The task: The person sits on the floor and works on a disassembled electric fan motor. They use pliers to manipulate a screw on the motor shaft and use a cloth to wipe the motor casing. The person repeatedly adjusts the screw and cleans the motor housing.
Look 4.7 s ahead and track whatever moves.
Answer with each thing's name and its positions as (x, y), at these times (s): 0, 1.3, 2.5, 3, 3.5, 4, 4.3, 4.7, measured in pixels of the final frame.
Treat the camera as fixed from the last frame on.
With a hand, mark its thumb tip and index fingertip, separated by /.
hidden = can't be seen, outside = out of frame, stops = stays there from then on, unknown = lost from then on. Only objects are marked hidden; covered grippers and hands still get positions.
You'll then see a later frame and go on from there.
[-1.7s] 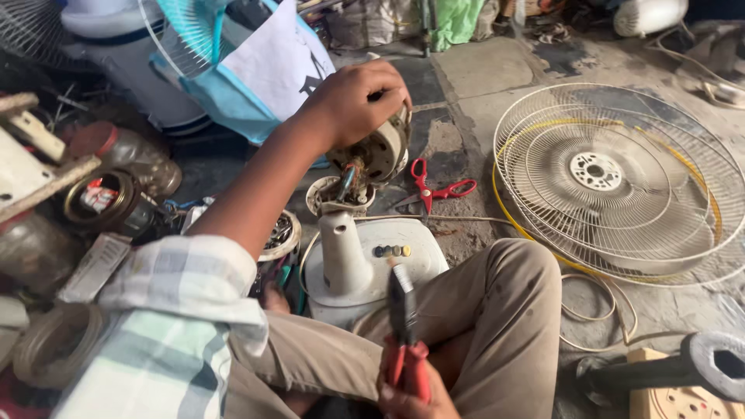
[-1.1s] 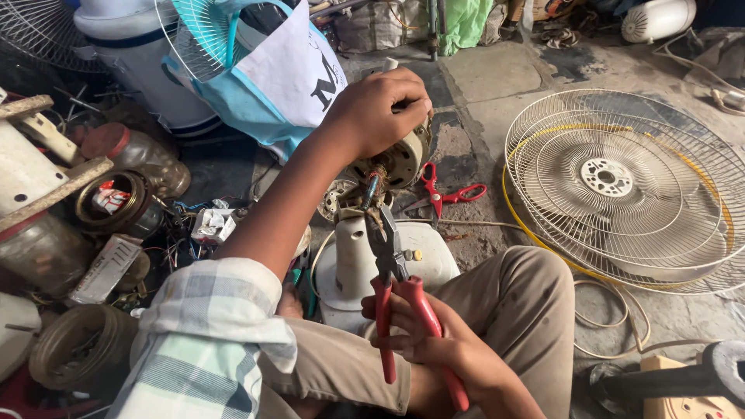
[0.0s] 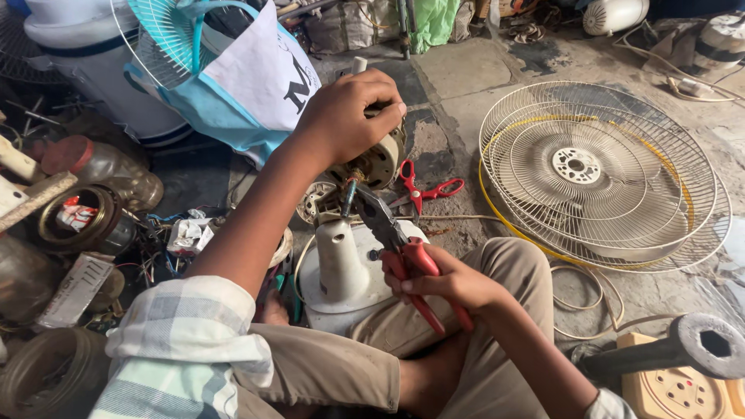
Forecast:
red-handled pliers: (405, 253) (446, 251) (446, 246) (425, 257) stops
table fan motor on white stand: (367, 157) (357, 137) (362, 157) (363, 132) (363, 141) (347, 165) (331, 155) (348, 163)
left hand: (400, 110)/(396, 109) (370, 177)/(336, 186) (365, 259)/(362, 292) (361, 126)/(360, 94) (399, 119)/(391, 115) (400, 106)/(354, 106) (366, 113)/(351, 99) (389, 113)/(368, 97)
right hand: (401, 289)/(403, 278) (443, 249)/(432, 232) (434, 242)/(432, 240) (374, 155)/(336, 157) (385, 212)/(384, 236) (380, 202)/(397, 172) (378, 188)/(392, 188) (485, 273)/(486, 314)

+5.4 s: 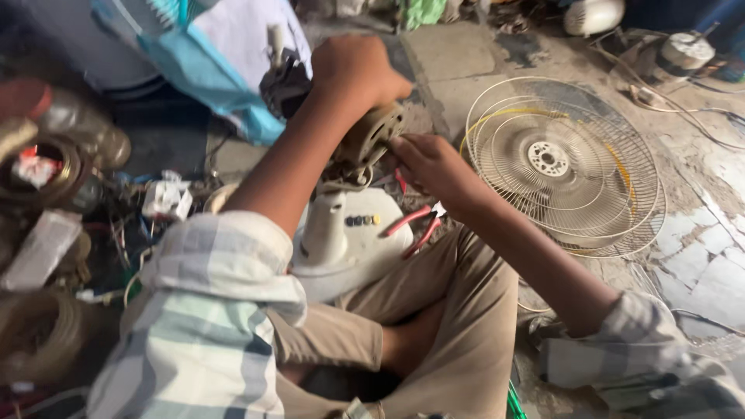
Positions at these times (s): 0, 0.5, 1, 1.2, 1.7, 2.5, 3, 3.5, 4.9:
table fan motor on white stand: (355, 126) (344, 131) (343, 125) (329, 121) (339, 102) (346, 124) (339, 110) (338, 104) (338, 101)
left hand: (401, 92)/(368, 70) (390, 96)/(358, 77) (382, 87)/(358, 81) (401, 89)/(360, 68) (398, 81)/(385, 80) (398, 79)/(369, 73) (398, 68)/(372, 71) (396, 66)/(371, 76) (393, 61)/(371, 74)
right hand: (401, 148)/(395, 171) (515, 255)/(511, 206) (376, 156)/(392, 146) (376, 154)/(388, 145) (382, 130)/(386, 146) (460, 174)/(449, 153) (444, 152)/(446, 154) (458, 155)/(450, 147) (413, 165)/(404, 163)

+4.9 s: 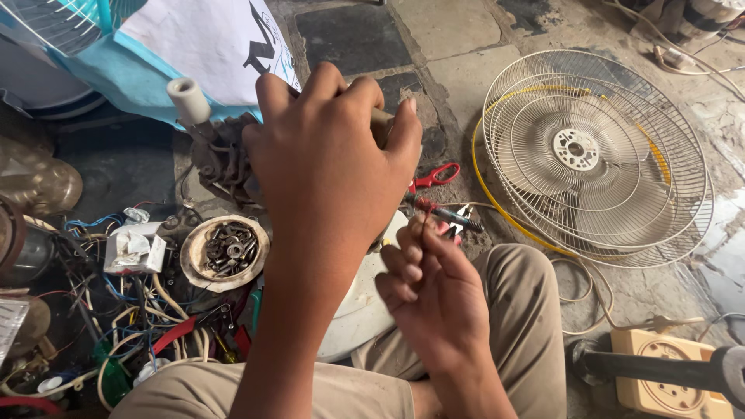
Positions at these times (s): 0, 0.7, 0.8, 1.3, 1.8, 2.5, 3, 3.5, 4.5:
table fan motor on white stand: (326, 169) (330, 167) (329, 168) (325, 171) (332, 178) (350, 209) (318, 189) (307, 192) hidden
left hand: (408, 105)/(373, 121) (402, 119)/(380, 129) (401, 120)/(382, 129) (393, 115)/(374, 128) (404, 122)/(384, 122) (465, 154)/(437, 153) (379, 140)/(361, 138) (407, 129)/(353, 123) unknown
right hand: (436, 234)/(424, 233) (461, 194)/(459, 206) (481, 220)/(473, 218) (533, 193)/(525, 178) (415, 225)/(426, 228) (490, 288)/(496, 330) (417, 271)/(433, 220) (405, 224)/(407, 210) (528, 338)/(523, 360)

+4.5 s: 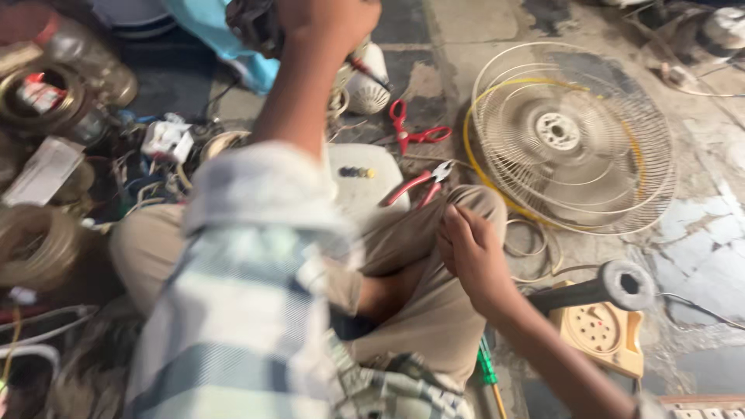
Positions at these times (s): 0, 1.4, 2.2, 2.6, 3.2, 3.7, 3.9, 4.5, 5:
right hand: (443, 200)/(438, 218) (492, 117)/(501, 126) (393, 98)/(389, 101) (396, 77)/(391, 87) (422, 52)/(415, 71) (385, 101)/(395, 90) (378, 94)/(386, 81) (398, 89)/(390, 91) (471, 91)/(454, 97)

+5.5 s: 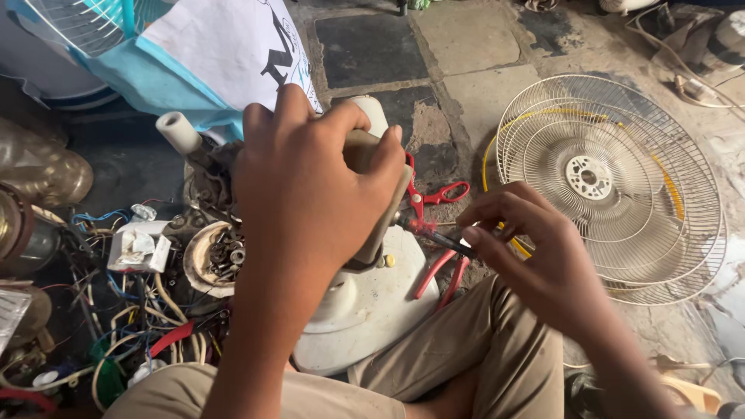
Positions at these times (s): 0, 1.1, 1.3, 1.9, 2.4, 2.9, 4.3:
right hand: (466, 242)/(470, 216) (555, 270)/(552, 266) (563, 273)/(569, 258) (432, 236)/(443, 230) (412, 324)/(414, 323) (440, 233)/(455, 210) (532, 138)/(523, 146)

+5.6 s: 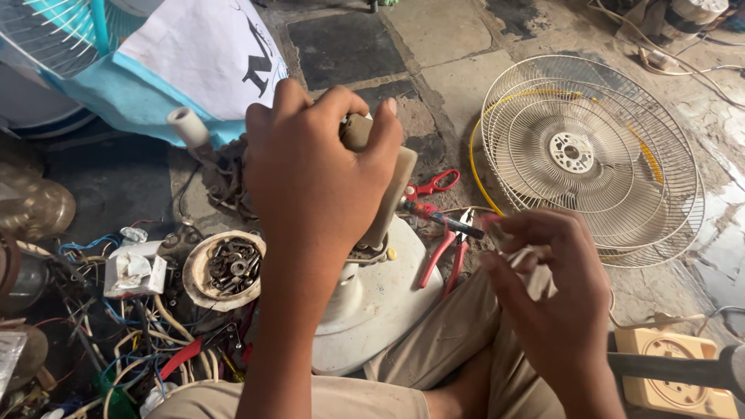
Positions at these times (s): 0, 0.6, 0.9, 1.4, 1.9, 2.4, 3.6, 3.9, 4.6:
table fan motor on white stand: (326, 186) (332, 183) (340, 180) (340, 177) (339, 184) (335, 185) (327, 185) (322, 186) (329, 179)
right hand: (480, 258)/(501, 224) (437, 201)/(422, 203) (452, 168)/(435, 172) (454, 181)/(420, 163) (441, 205)/(443, 210) (656, 105)/(669, 117) (469, 215)/(475, 230) (506, 243)/(491, 212) (429, 238)/(437, 236)

